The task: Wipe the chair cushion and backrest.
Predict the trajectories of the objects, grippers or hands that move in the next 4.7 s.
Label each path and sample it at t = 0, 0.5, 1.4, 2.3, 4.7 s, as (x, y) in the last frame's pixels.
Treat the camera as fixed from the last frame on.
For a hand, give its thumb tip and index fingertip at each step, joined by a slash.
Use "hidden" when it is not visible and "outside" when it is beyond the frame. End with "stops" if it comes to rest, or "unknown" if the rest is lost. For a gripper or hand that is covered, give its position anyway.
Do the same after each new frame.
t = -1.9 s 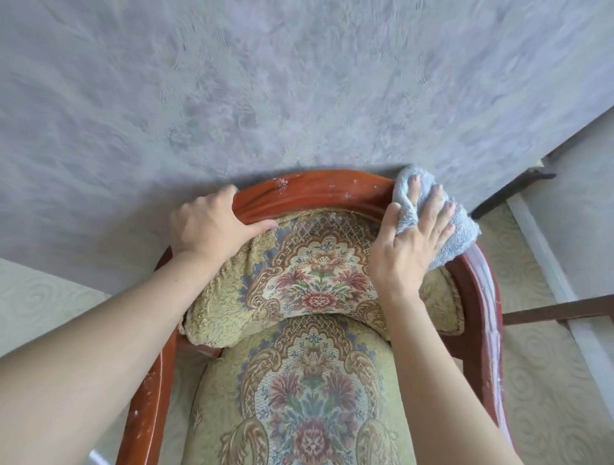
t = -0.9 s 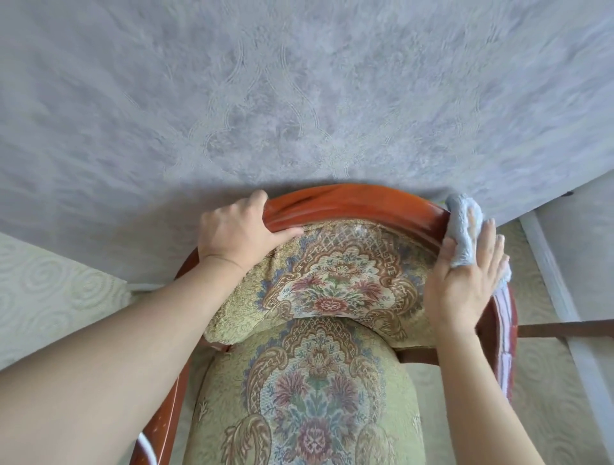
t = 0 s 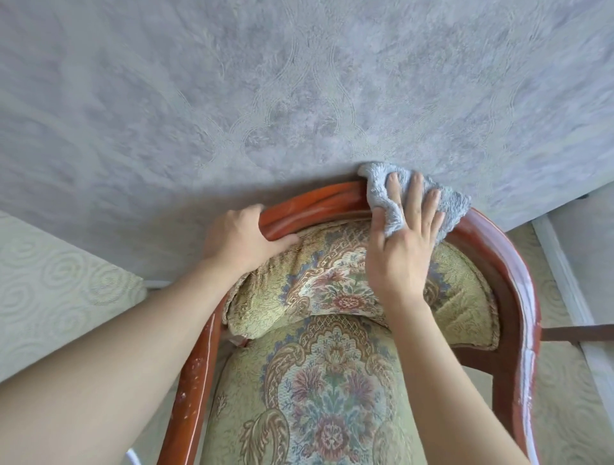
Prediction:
grey cleaning cloth: (413, 198) (395, 201) (475, 261) (497, 293) (439, 260)
left hand: (302, 238)/(271, 220) (299, 235)/(267, 221) (349, 246)/(325, 184) (350, 243)/(327, 180) (332, 248)/(341, 173)
right hand: (385, 204)/(400, 175) (373, 228)/(380, 187) (481, 266)/(449, 267) (535, 295)/(503, 281) (417, 246)/(417, 235)

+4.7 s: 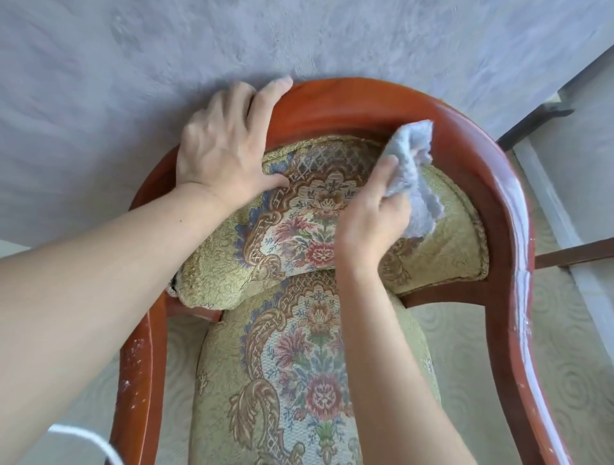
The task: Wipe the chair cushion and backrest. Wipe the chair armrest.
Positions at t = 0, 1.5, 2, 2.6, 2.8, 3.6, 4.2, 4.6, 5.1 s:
grey cleaning cloth: (411, 178) (343, 202) (332, 183) (330, 193) (370, 211) (334, 300) (291, 346) outside outside
left hand: (283, 187)/(272, 80) (281, 183)/(271, 80) (276, 182)/(270, 79) (276, 182)/(269, 81) (284, 183)/(272, 78) (286, 190)/(275, 79) (175, 360)/(70, 286) outside outside
right hand: (380, 162)/(383, 155) (335, 209)/(336, 195) (307, 199)/(313, 171) (303, 207)/(307, 183) (417, 197)/(385, 207) (350, 283)/(351, 322) (295, 315)/(295, 343) (229, 450)/(247, 442) outside

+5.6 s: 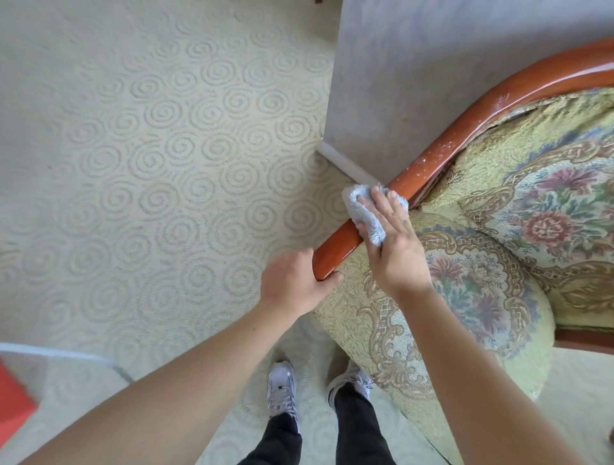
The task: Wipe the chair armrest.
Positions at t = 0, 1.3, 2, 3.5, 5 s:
grey cleaning cloth: (372, 210) outside (438, 152) (526, 77) (542, 80)
left hand: (343, 270)/(316, 261) (418, 187)/(389, 191) (404, 185)/(393, 192) (424, 179)/(398, 188) (421, 182)/(392, 192)
right hand: (371, 231)/(368, 193) outside (411, 158)/(404, 150) (548, 92)/(531, 58) (505, 92)/(512, 67)

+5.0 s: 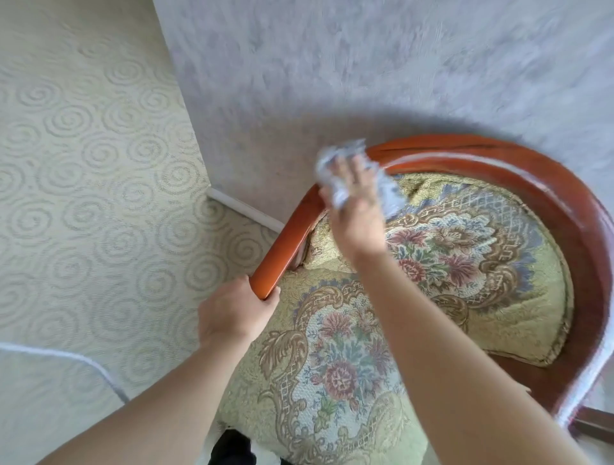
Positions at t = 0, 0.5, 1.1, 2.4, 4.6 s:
grey cleaning cloth: (357, 179) (312, 266) (606, 365) (585, 442) (578, 403)
left hand: (278, 282)/(253, 296) (281, 284)/(258, 281) (509, 308)/(501, 249) (575, 360)/(592, 330) (561, 349)/(592, 337)
right hand: (329, 193)/(332, 165) (318, 250)/(323, 299) outside/(592, 390) (583, 406)/(600, 424) (554, 391)/outside

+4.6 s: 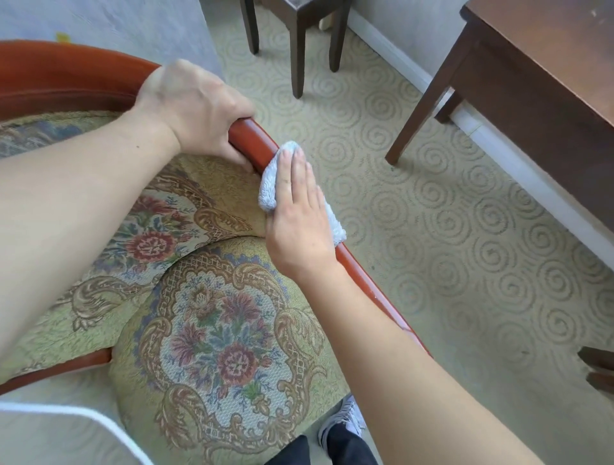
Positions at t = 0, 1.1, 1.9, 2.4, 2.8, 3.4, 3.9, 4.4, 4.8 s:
grey cleaning cloth: (296, 195) (431, 380) (420, 363) (406, 341) (399, 329) (396, 328) (423, 359) (434, 380) outside
left hand: (250, 168)/(234, 136) (345, 312)/(357, 266) (356, 308)/(344, 264) (354, 307)/(342, 262) (357, 302)/(341, 261) (357, 307)/(342, 264) (354, 313)/(339, 264) (354, 317)/(341, 265) (349, 329)/(355, 285)
right hand: (278, 209)/(291, 148) (419, 398)/(445, 366) (415, 356)/(427, 340) (407, 317)/(402, 336) (391, 291)/(381, 306) (388, 291)/(379, 304) (435, 338)/(411, 343) (459, 381)/(445, 392) outside

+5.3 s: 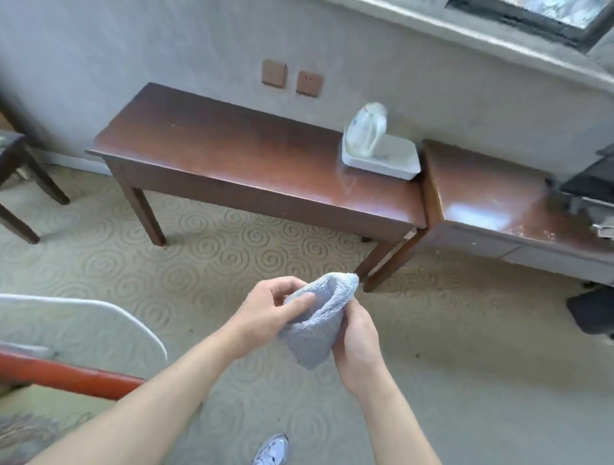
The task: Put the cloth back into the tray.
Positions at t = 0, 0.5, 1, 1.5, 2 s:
grey cleaning cloth: (319, 316) (416, 241) (437, 168) (426, 152) (413, 139)
left hand: (316, 299)/(315, 303) (424, 199)/(418, 200) (426, 151)/(432, 129) (419, 141)/(424, 134) (414, 153)/(408, 139)
right hand: (339, 289)/(310, 293) (436, 235)/(433, 237) (455, 165)/(460, 154) (437, 150)/(434, 140) (415, 152)/(416, 143)

